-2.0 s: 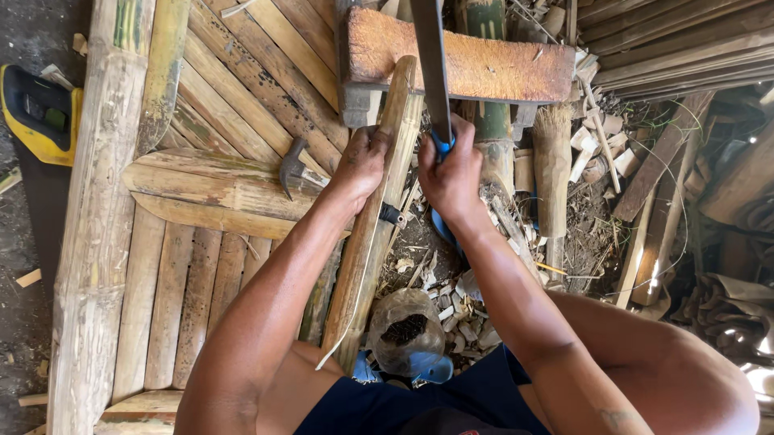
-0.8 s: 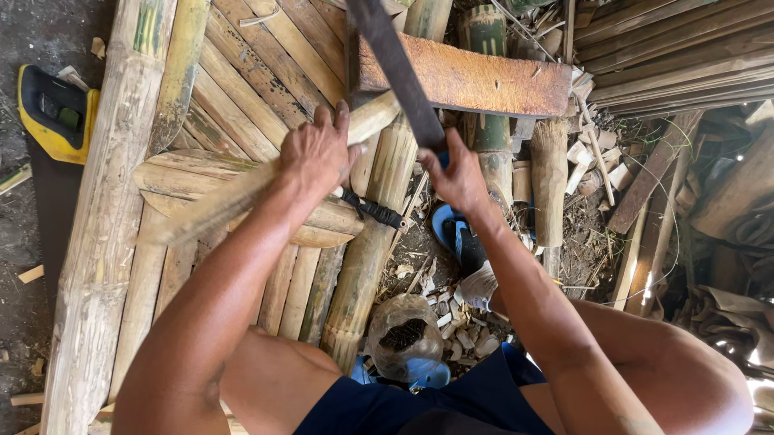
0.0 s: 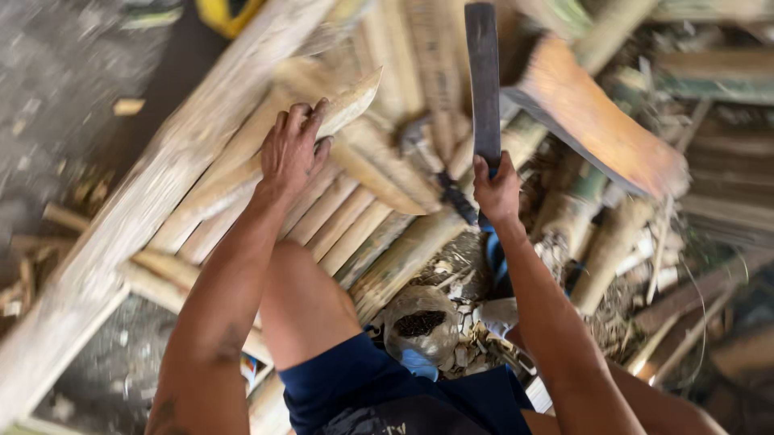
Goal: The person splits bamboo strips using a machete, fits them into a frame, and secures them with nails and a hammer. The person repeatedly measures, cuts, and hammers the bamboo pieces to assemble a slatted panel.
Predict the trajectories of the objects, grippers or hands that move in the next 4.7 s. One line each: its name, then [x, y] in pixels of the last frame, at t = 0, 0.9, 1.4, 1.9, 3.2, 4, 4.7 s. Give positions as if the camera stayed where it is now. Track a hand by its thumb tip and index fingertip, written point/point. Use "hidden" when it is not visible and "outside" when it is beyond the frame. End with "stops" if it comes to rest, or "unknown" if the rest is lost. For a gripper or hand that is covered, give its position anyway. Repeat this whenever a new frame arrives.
pointed bamboo slat: [272, 160] [241, 173] [245, 173] [262, 172] [231, 172] [233, 176] [478, 220]
blue-handled machete: [485, 109] [421, 142] [417, 141] [415, 143] [409, 145] [429, 134] [579, 107]
left hand: [327, 142]/[322, 101] [274, 157]/[263, 119] [271, 174]/[258, 153] [289, 166]/[272, 139] [263, 158]/[255, 128] [274, 154]/[253, 124] [524, 131]/[525, 144]
right hand: [478, 156]/[489, 158] [418, 186]/[429, 186] [416, 186]/[429, 187] [415, 187]/[426, 188] [407, 184]/[421, 186] [424, 191]/[431, 187] [548, 175]/[574, 157]

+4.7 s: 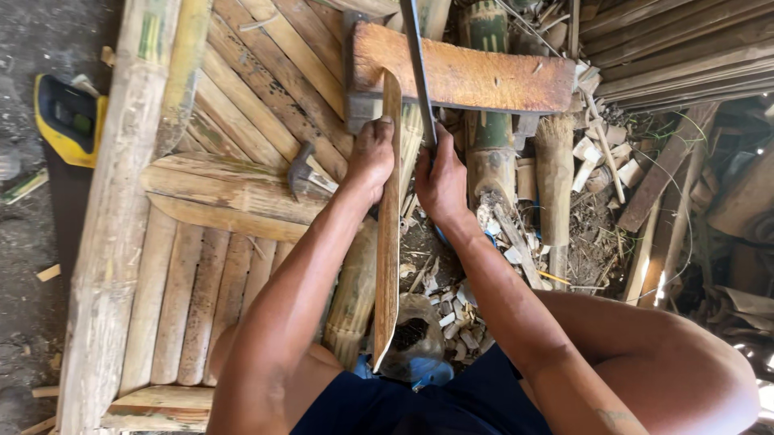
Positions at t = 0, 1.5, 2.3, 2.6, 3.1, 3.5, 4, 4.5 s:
pointed bamboo slat: [388, 217] [362, 201] [361, 203] [324, 155] [248, 148] [188, 253] [112, 311] [59, 338]
blue-handled machete: [420, 79] [406, 59] [416, 62] [403, 59] [396, 49] [437, 57] [414, 170] [414, 170]
left hand: [388, 119]/[400, 129] [385, 118]/[394, 128] [389, 118]/[394, 125] [362, 117]/[359, 116] [343, 91]/[341, 97] [273, 188]/[240, 139] [193, 224]/[156, 203] [153, 331]/[123, 321]
right hand: [426, 151]/[439, 126] [421, 110]/[431, 105] [423, 105]/[434, 100] [420, 124]/[429, 119] [412, 94]/[430, 98] [432, 112]/[448, 108] [323, 190]/[324, 158] [195, 228]/[159, 198]

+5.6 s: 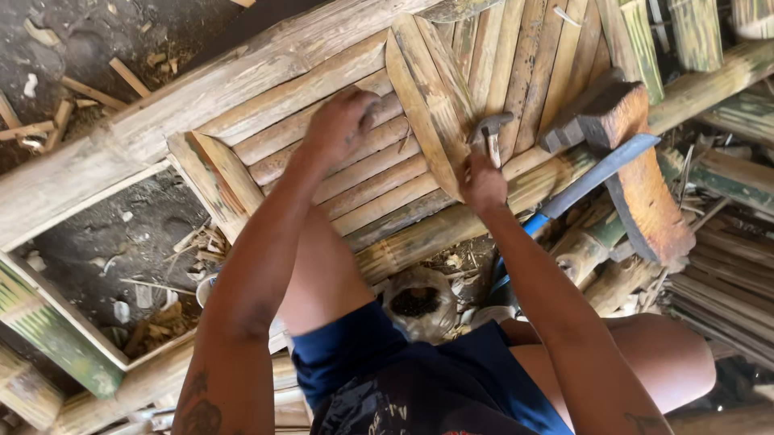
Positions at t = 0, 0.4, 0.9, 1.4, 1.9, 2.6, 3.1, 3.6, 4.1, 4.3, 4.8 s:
claw hammer: [492, 163] [492, 163] [492, 163] [492, 163] [514, 167] [521, 160] [489, 94] [492, 66] [489, 55] [473, 43] [440, 66]
clear plastic tub of nails: [417, 303] [424, 308] [388, 221] stops
left hand: [375, 121]/[378, 108] [389, 149]/[390, 139] [386, 239]/[388, 236] [376, 232]/[382, 227] [379, 211]/[383, 206] [365, 221]/[370, 220] [367, 49]/[366, 37] [370, 38]/[357, 10] [374, 35]/[375, 26] [379, 37]/[379, 31] [385, 43]/[385, 37]
right hand: [460, 169]/[466, 169] [433, 285]/[431, 275] [415, 203]/[410, 186] [473, 148]/[475, 143] [498, 163]/[525, 158] [507, 155]/[524, 150] [490, 107]/[498, 108] [496, 83]/[506, 83] [489, 69]/[497, 68] [485, 54]/[487, 48] [463, 60]/[463, 52]

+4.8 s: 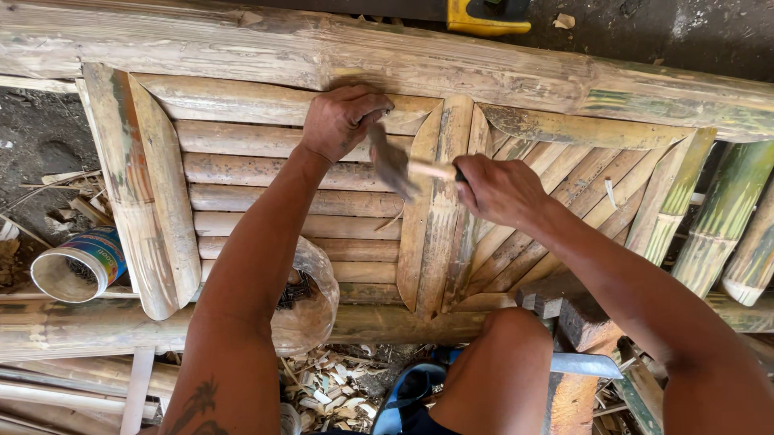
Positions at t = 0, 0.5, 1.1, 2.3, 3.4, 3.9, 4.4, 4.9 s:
claw hammer: [433, 170] [432, 187] [434, 173] [445, 155] [456, 135] [452, 130] [417, 214] [297, 273]
left hand: [386, 110]/[390, 106] [384, 109]/[387, 105] [386, 111]/[388, 109] [354, 101]/[358, 85] [359, 103]/[358, 87] [358, 101]/[356, 84] [340, 147]/[340, 134] [284, 287]/[286, 279]
right hand: [459, 180]/[463, 171] [459, 182]/[465, 174] [462, 175]/[469, 169] [462, 157]/[473, 157] [469, 141]/[477, 139] [471, 137]/[478, 135] [435, 186]/[433, 181] [340, 213]/[346, 207]

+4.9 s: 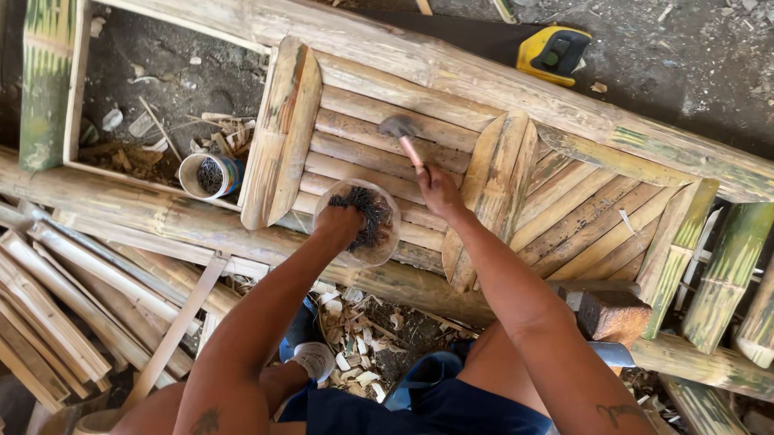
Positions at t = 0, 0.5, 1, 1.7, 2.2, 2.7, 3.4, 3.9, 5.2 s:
claw hammer: [412, 155] [414, 156] [419, 156] [414, 149] [416, 148] [422, 131] [395, 92] [399, 101] [401, 91]
left hand: [353, 224]/[354, 223] [364, 199]/[378, 190] [342, 53]/[347, 37] [360, 201]/[359, 200] [334, 74]/[337, 64] [351, 49]/[346, 45] [352, 61]/[351, 50] [351, 67]/[354, 56] [338, 61]/[341, 51]
right hand: [419, 173]/[421, 175] [420, 170]/[423, 173] [420, 168]/[425, 169] [419, 167]/[424, 167] [419, 163]/[425, 164] [429, 144]/[431, 151] [411, 99]/[417, 101] [421, 103]/[425, 102] [413, 103]/[421, 105]

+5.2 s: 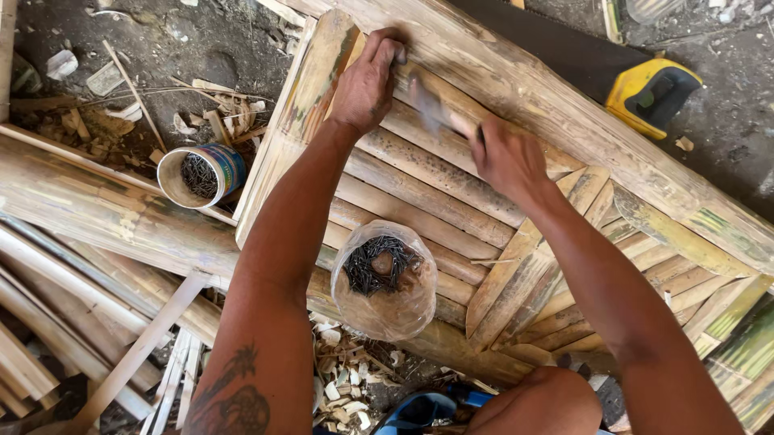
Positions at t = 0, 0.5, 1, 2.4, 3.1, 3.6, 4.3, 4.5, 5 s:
claw hammer: [462, 124] [479, 125] [504, 108] [506, 122] [500, 166] [494, 162] [495, 130] [492, 131] [500, 126]
left hand: [389, 68]/[398, 58] [386, 73]/[400, 54] [389, 301]/[404, 294] [460, 80]/[456, 71] [455, 94]/[459, 80] [451, 96]/[457, 87] [423, 72]/[440, 64] [419, 67]/[437, 51] [412, 70]/[432, 44]
right hand: [476, 148]/[483, 149] [485, 130]/[485, 121] [503, 135]/[504, 132] [511, 142]/[510, 143] [518, 169]/[516, 167] [517, 165]/[519, 165] [514, 151]/[520, 152] [515, 151]/[521, 154] [522, 137]/[529, 143]

